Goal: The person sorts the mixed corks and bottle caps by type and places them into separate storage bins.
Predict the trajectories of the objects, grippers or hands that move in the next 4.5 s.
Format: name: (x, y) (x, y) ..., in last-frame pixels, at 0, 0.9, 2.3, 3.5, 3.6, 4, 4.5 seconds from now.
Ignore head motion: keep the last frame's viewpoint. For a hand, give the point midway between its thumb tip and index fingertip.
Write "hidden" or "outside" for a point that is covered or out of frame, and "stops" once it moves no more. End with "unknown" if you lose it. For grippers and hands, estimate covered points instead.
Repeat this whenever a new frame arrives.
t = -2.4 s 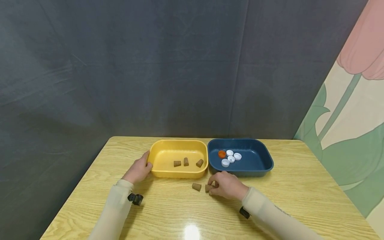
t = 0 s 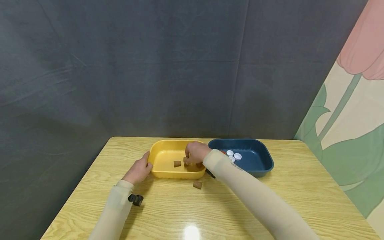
right hand: (190, 162) (191, 162) (202, 188) stops

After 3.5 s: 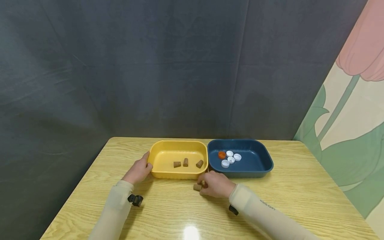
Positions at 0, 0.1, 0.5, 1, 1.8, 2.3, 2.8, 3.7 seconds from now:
brown cork: (197, 187) (197, 187) (197, 187) (197, 188) (194, 179) (190, 166) (188, 157) (184, 162)
right hand: (204, 190) (204, 190) (204, 190) (204, 190) (200, 182) (195, 169) (193, 160) (189, 164)

